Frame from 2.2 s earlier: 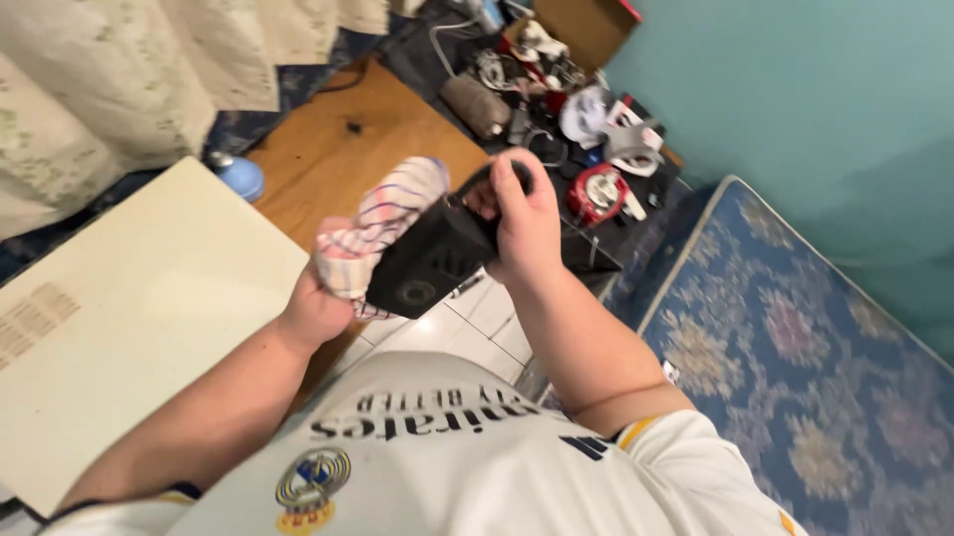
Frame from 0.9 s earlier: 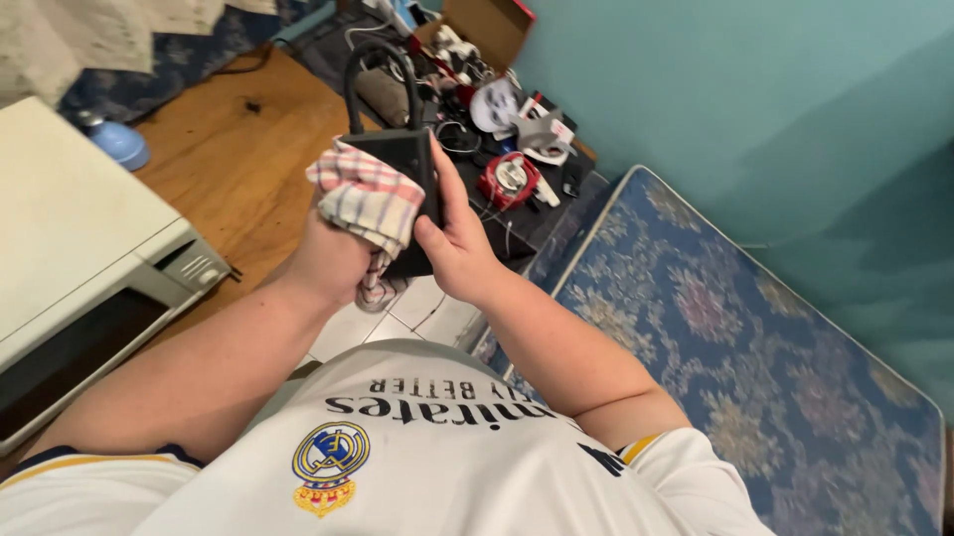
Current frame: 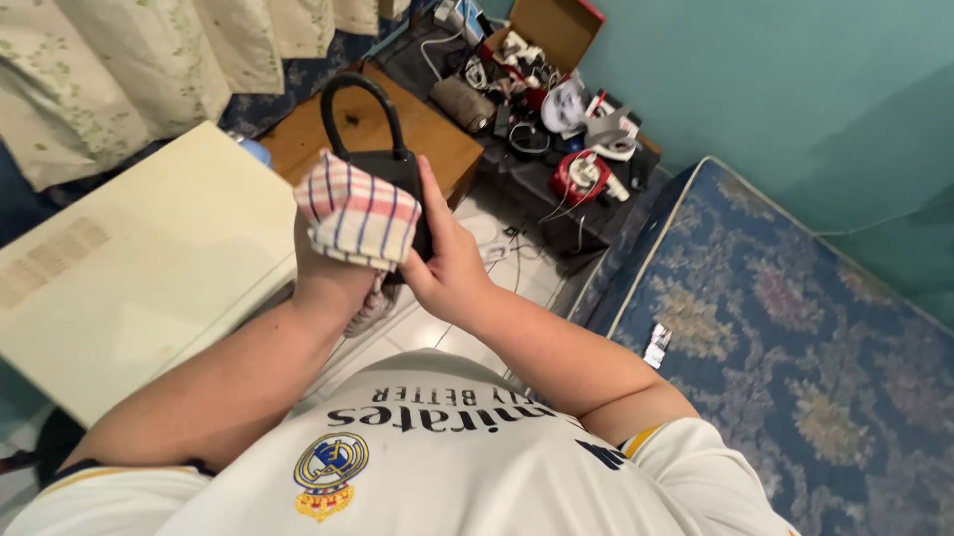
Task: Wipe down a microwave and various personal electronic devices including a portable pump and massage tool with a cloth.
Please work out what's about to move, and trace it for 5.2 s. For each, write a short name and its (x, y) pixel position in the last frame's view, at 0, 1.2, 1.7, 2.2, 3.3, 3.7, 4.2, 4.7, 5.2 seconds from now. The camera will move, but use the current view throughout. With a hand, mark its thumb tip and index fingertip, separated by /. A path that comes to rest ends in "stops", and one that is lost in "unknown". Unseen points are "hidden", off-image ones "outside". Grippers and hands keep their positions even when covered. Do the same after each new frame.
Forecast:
black portable air pump: (388, 186) (400, 242) (407, 257) (414, 259) (363, 262) (362, 266) (328, 253) (361, 272) (364, 301)
plaid cloth: (358, 216) (348, 287) (310, 242) (310, 248) (367, 187) (391, 195) (430, 175) (409, 212) (389, 255)
left hand: (400, 202)/(369, 176) (405, 285)/(391, 214) (362, 236)/(280, 188) (301, 300)/(343, 231) (385, 310)/(393, 232) (385, 305)/(380, 241) (291, 255)/(373, 200) (337, 257)/(389, 252) (394, 333)/(398, 243)
right hand: (396, 246)/(428, 163) (393, 298)/(402, 198) (387, 302)/(420, 206) (374, 306)/(430, 202) (378, 310)/(393, 217) (428, 252)/(418, 214) (497, 205)/(482, 191) (381, 276)/(393, 211) (375, 324)/(355, 267)

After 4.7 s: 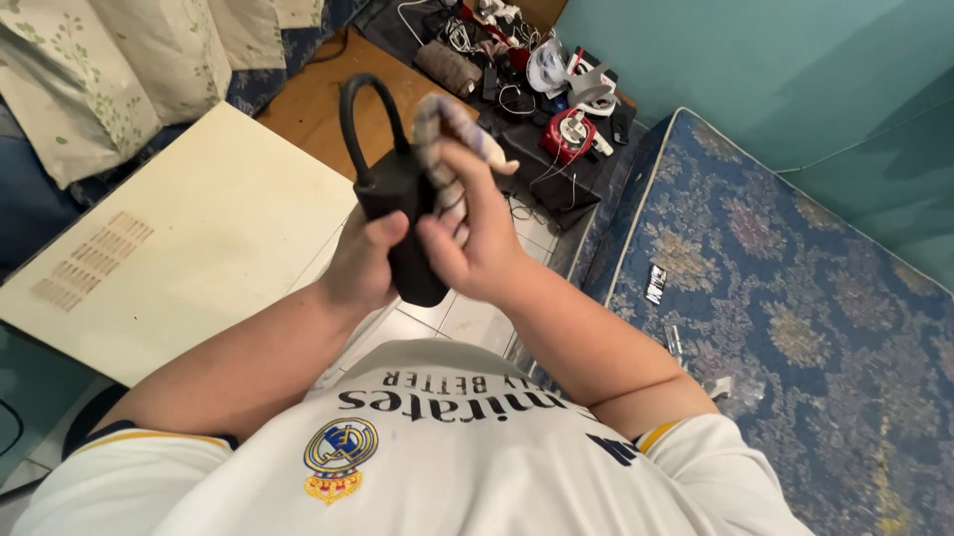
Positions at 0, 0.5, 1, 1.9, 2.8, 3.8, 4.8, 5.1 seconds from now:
black portable air pump: (405, 220) (417, 244) (408, 232) (418, 221) (480, 253) (570, 285) (593, 238) (585, 235)
plaid cloth: (452, 156) (442, 195) (439, 169) (432, 199) (502, 193) (600, 256) (631, 232) (641, 244)
left hand: (386, 205)/(427, 201) (451, 270)/(441, 189) (461, 249)/(451, 188) (464, 260)/(443, 199) (507, 266)/(494, 210) (584, 332)/(589, 271) (607, 278)/(599, 230) (603, 261)/(593, 223)
right hand: (427, 222)/(437, 156) (433, 262)/(410, 210) (416, 217)/(416, 217) (428, 251)/(405, 236) (514, 198)/(512, 166) (597, 234)/(580, 216) (654, 193)/(647, 179) (642, 233)/(669, 171)

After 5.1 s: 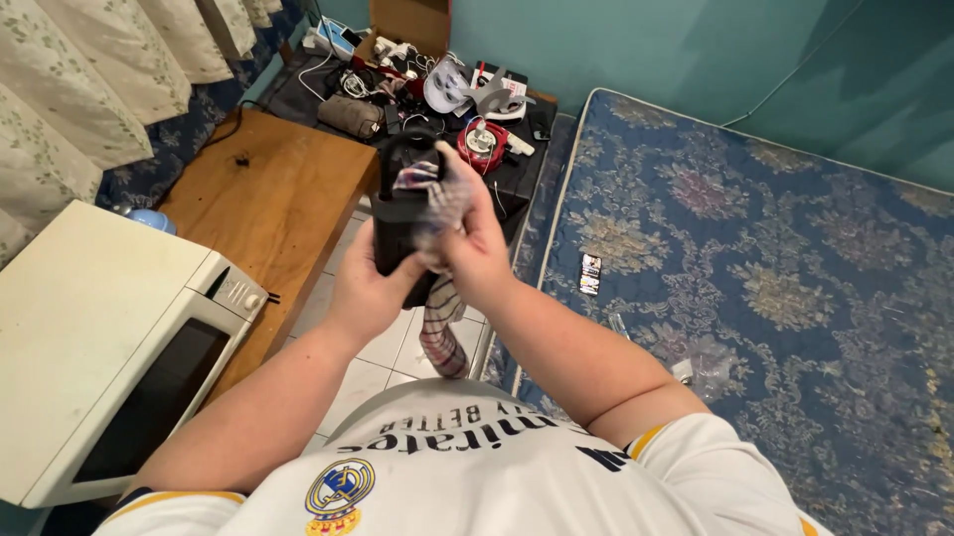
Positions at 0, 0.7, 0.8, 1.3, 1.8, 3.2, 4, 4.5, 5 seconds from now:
black portable air pump: (404, 235) (417, 254) (425, 263) (430, 270) (418, 260) (367, 254) (327, 290) (315, 293) (314, 310)
plaid cloth: (441, 231) (451, 201) (462, 203) (466, 203) (475, 211) (388, 244) (337, 227) (343, 246) (318, 253)
left hand: (428, 256)/(414, 222) (433, 277)/(421, 237) (437, 285)/(425, 243) (439, 295)/(426, 254) (436, 290)/(412, 235) (416, 305)/(370, 267) (361, 306)/(342, 249) (336, 316)/(323, 276) (329, 330)/(320, 292)
right hand: (432, 219)/(445, 153) (430, 181)/(423, 135) (445, 165)/(434, 146) (482, 151)/(466, 114) (480, 192)/(490, 146) (376, 280)/(399, 245) (351, 209)/(348, 162) (365, 210)/(327, 162) (362, 218)/(303, 167)

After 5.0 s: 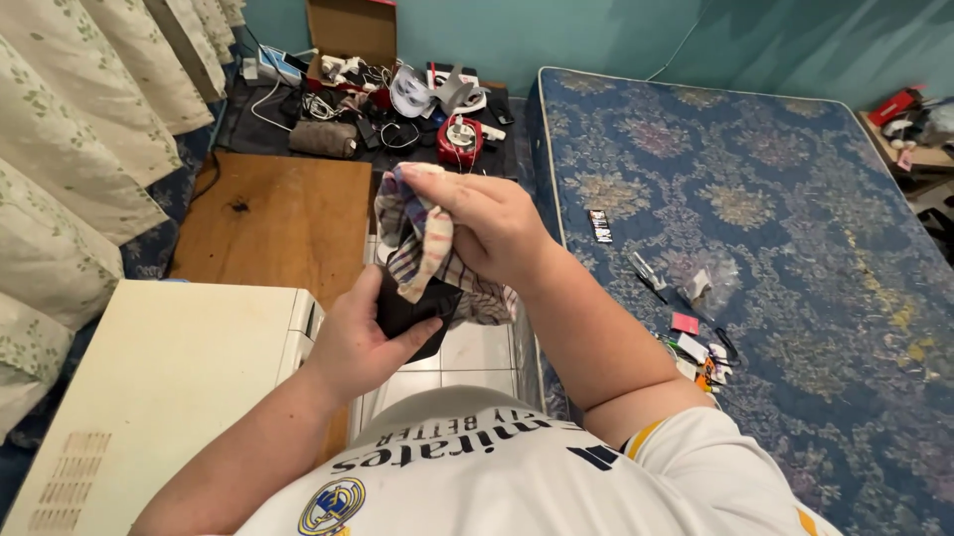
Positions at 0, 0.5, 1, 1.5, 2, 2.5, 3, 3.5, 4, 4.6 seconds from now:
black portable air pump: (413, 310) (422, 302) (420, 302) (423, 304) (422, 309) (402, 332) (398, 326) (412, 313) (406, 304) (444, 313)
plaid cloth: (429, 250) (451, 207) (485, 199) (468, 227) (471, 238) (473, 239) (418, 270) (465, 240) (444, 260) (452, 239)
left hand: (436, 323)/(410, 293) (428, 333)/(419, 277) (424, 327)/(419, 266) (432, 324)/(427, 268) (429, 329)/(423, 267) (375, 366)/(411, 286) (423, 339)/(416, 271) (409, 339)/(411, 279) (446, 330)/(423, 278) (476, 331)/(458, 281)
right hand: (451, 209)/(410, 170) (449, 181)/(428, 172) (442, 184)/(415, 160) (468, 184)/(451, 161) (464, 203)/(460, 194) (496, 193)/(482, 167) (451, 236)/(458, 215) (489, 214)/(455, 166) (455, 230)/(450, 217) (477, 224)/(488, 175)

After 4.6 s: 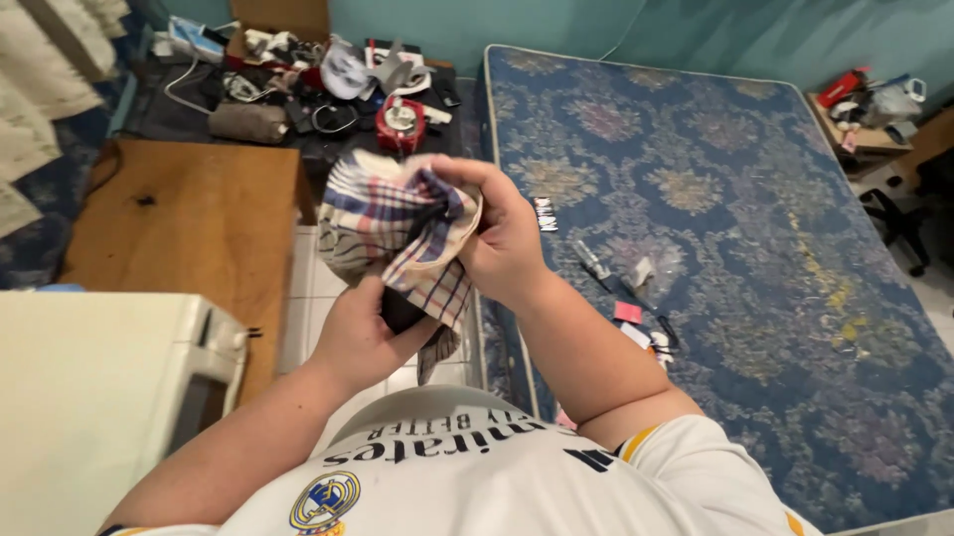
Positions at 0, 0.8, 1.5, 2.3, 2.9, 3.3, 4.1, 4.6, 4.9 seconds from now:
black portable air pump: (401, 307) (493, 304) (481, 322) (519, 302) (495, 307) (494, 308) (484, 320) (465, 306) (420, 295)
plaid cloth: (405, 231) (538, 254) (515, 276) (602, 229) (541, 265) (541, 269) (516, 280) (513, 260) (478, 261)
left hand: (433, 324)/(415, 274) (519, 319)/(507, 270) (521, 333)/(514, 276) (533, 336)/(524, 276) (528, 325)/(513, 285) (530, 325)/(514, 285) (529, 326)/(518, 287) (508, 324)/(478, 275) (449, 324)/(416, 270)
right hand: (431, 216)/(441, 166) (543, 221)/(554, 194) (507, 239)/(514, 210) (672, 136)/(582, 144) (554, 211)/(549, 193) (562, 204)/(539, 214) (517, 231)/(518, 213) (532, 208)/(536, 187) (507, 203)/(468, 199)

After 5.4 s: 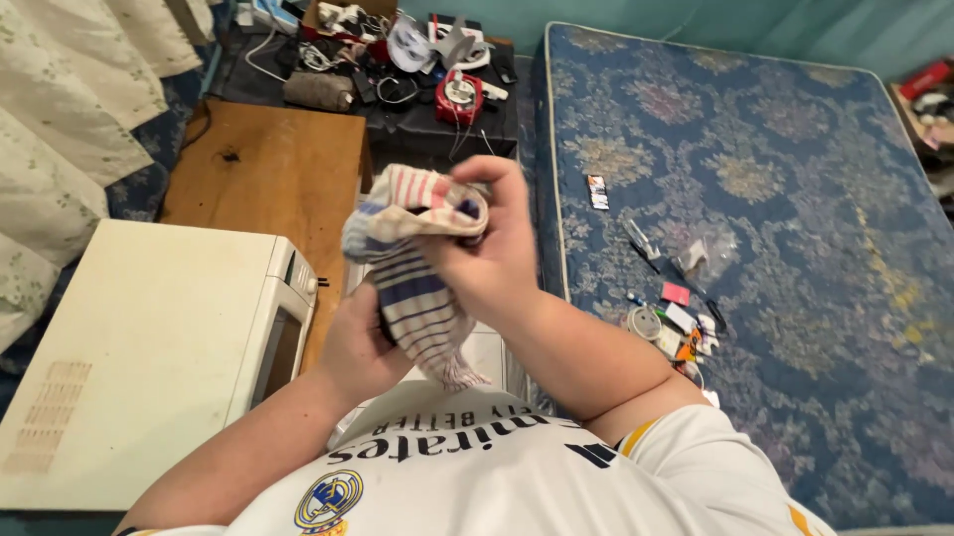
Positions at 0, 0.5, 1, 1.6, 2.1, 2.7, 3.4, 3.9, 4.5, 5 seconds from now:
black portable air pump: (388, 320) (372, 320) (380, 312) (387, 319) (377, 318) (390, 321) (404, 315) (389, 331) (419, 356) (513, 332)
plaid cloth: (414, 256) (402, 278) (421, 271) (420, 283) (417, 285) (430, 288) (490, 254) (412, 296) (460, 290) (580, 285)
left hand: (435, 336)/(424, 290) (426, 334)/(414, 287) (425, 340)/(407, 290) (427, 342)/(423, 286) (421, 350)/(417, 287) (430, 356)/(424, 296) (414, 342)/(410, 285) (423, 358)/(431, 300) (442, 360)/(454, 299) (542, 350)/(552, 301)
right hand: (414, 232)/(455, 178) (431, 216)/(416, 222) (451, 217)/(439, 191) (452, 210)/(425, 211) (447, 229)/(425, 208) (450, 226)/(436, 230) (562, 197)/(498, 179) (440, 266)/(418, 248) (468, 251)/(478, 255) (601, 233)/(587, 228)

